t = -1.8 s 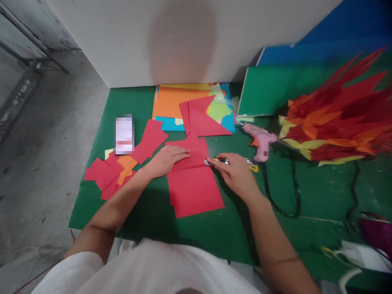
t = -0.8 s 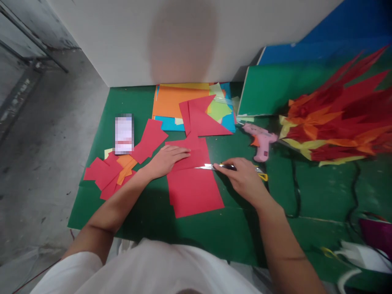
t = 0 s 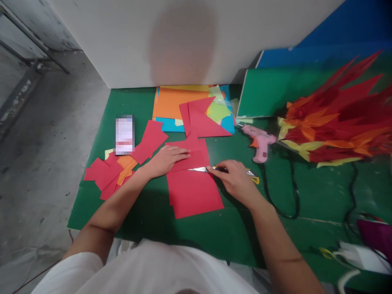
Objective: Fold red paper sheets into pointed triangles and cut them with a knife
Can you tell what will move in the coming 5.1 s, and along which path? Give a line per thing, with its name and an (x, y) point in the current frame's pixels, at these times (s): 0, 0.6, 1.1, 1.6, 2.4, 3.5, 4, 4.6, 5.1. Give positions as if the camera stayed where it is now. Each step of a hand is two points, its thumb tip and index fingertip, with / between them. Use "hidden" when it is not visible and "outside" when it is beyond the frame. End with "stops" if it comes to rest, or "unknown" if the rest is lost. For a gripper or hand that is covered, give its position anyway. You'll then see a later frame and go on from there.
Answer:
yellow utility knife: (224, 170) (217, 171) (205, 171) (196, 177) (228, 162) (197, 173) (190, 182) (217, 153) (230, 161)
red paper folded into a triangle: (194, 152) (194, 152) (194, 152) (193, 152) (192, 147) (190, 153) (191, 153) (192, 152) (186, 155)
red paper offcut strip: hidden hidden hidden hidden hidden hidden (180, 165) (189, 166) (180, 164)
left hand: (177, 157)/(190, 157) (177, 156)/(191, 156) (178, 156)/(190, 157) (178, 155)/(190, 158) (184, 173)/(189, 151) (175, 154)/(185, 157) (175, 153)/(185, 156) (183, 173)/(189, 158) (173, 160)/(179, 158)
right hand: (221, 171)/(206, 168) (211, 172)/(198, 168) (202, 172)/(190, 169) (196, 180)/(183, 179) (221, 162)/(213, 155) (191, 176)/(183, 172) (190, 185)/(179, 184) (212, 157)/(205, 144) (191, 151)/(174, 142)

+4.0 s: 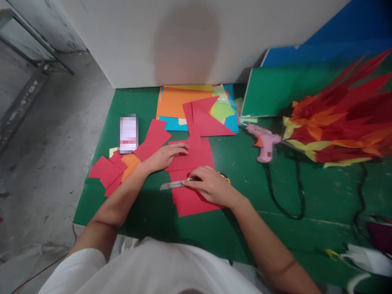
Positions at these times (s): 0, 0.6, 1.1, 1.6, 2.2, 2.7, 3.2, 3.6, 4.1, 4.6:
yellow utility knife: (194, 180) (222, 151) (236, 157) stops
red paper folded into a triangle: (194, 152) (196, 151) (190, 154) (185, 153) (209, 122) (213, 121) stops
red paper offcut strip: (184, 164) (193, 165) (183, 162) (159, 131) stops
red paper sheet: (194, 196) (194, 196) (194, 196) (194, 196) (194, 196) (196, 175) (196, 173) (197, 173) (196, 166) (192, 170)
left hand: (178, 152)/(188, 155) (186, 172)/(193, 157) (177, 159)/(183, 157) (154, 139)/(154, 126) (184, 156)/(179, 137) (184, 163)/(182, 138) (181, 151)/(179, 138) (184, 152)/(180, 144) (183, 148)/(184, 150) (189, 154)/(179, 154)
right hand: (193, 184)/(182, 183) (216, 157)/(209, 143) (195, 150)/(177, 141) (199, 146)/(188, 147) (222, 133)/(215, 121) (215, 153)/(205, 148) (206, 152)/(215, 136) (218, 150)/(218, 150) (197, 167)/(193, 166) (196, 163)/(195, 161)

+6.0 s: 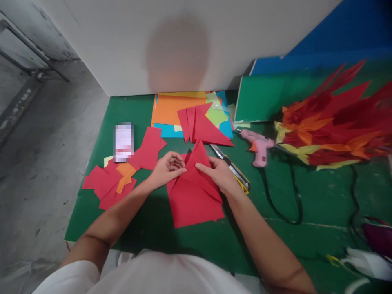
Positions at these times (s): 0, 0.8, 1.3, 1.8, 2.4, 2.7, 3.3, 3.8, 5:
red paper sheet: (197, 176) (200, 182) (200, 183) (200, 185) (197, 183) (188, 175) (188, 175) (187, 175) (188, 172)
left hand: (187, 170)/(179, 162) (188, 174)/(191, 174) (189, 175)/(193, 173) (190, 175)/(192, 175) (185, 171)/(189, 169) (179, 164)/(182, 163) (180, 164)/(182, 167) (179, 164)/(184, 166) (180, 166)/(181, 167)
right hand: (196, 164)/(194, 160) (198, 161)/(194, 160) (197, 163)/(197, 161) (198, 161)/(197, 161) (198, 160)/(200, 150) (188, 177)/(181, 177) (187, 178)/(176, 176) (187, 177)/(178, 177) (192, 158)/(186, 159)

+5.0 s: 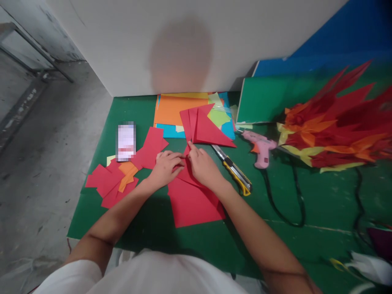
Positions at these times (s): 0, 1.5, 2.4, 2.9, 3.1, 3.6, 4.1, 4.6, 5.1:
red paper sheet: (189, 172) (193, 174) (190, 173) (193, 171) (196, 174) (197, 175) (199, 185) (188, 178) (189, 173)
left hand: (182, 166)/(183, 167) (181, 165)/(185, 166) (175, 164)/(189, 155) (181, 160)/(186, 161) (179, 155)/(184, 158) (184, 163)/(189, 158) (176, 156)/(182, 162) (185, 166)/(193, 165) (187, 167)/(191, 163)
right hand: (193, 158)/(188, 159) (204, 182)/(200, 178) (210, 183)/(209, 184) (203, 175)/(203, 175) (212, 174)/(210, 176) (214, 175)/(213, 175) (220, 179)/(211, 173) (200, 190)/(190, 189) (198, 185)/(199, 189)

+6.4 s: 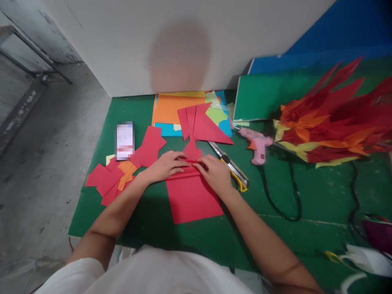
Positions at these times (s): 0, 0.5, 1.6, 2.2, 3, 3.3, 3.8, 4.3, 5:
left hand: (184, 168)/(191, 165) (182, 165)/(192, 168) (181, 166)/(190, 167) (183, 166)/(190, 167) (182, 167)/(191, 167) (179, 164)/(189, 166) (175, 161)/(188, 161) (175, 162)/(188, 161) (177, 163)/(187, 166)
right hand: (195, 163)/(197, 165) (207, 167)/(197, 167) (215, 181)/(195, 174) (197, 182)/(184, 178) (174, 185)/(161, 181) (176, 182)/(162, 178) (173, 190)/(163, 178) (173, 190)/(163, 178) (171, 190)/(161, 183)

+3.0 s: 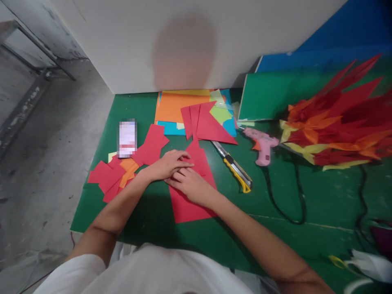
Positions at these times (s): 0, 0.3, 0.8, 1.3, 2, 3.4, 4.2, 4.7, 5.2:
left hand: (184, 166)/(193, 166) (181, 163)/(191, 165) (177, 160)/(190, 160) (177, 160)/(191, 160) (179, 162)/(189, 165) (185, 168)/(190, 166) (187, 180)/(190, 168) stops
right hand: (176, 184)/(163, 179) (177, 181)/(164, 177) (174, 188)/(165, 176) (174, 189)/(165, 177) (173, 189)/(162, 181) (189, 186)/(183, 180) (228, 168)/(225, 153) (235, 174)/(228, 162) (234, 175)/(219, 167)

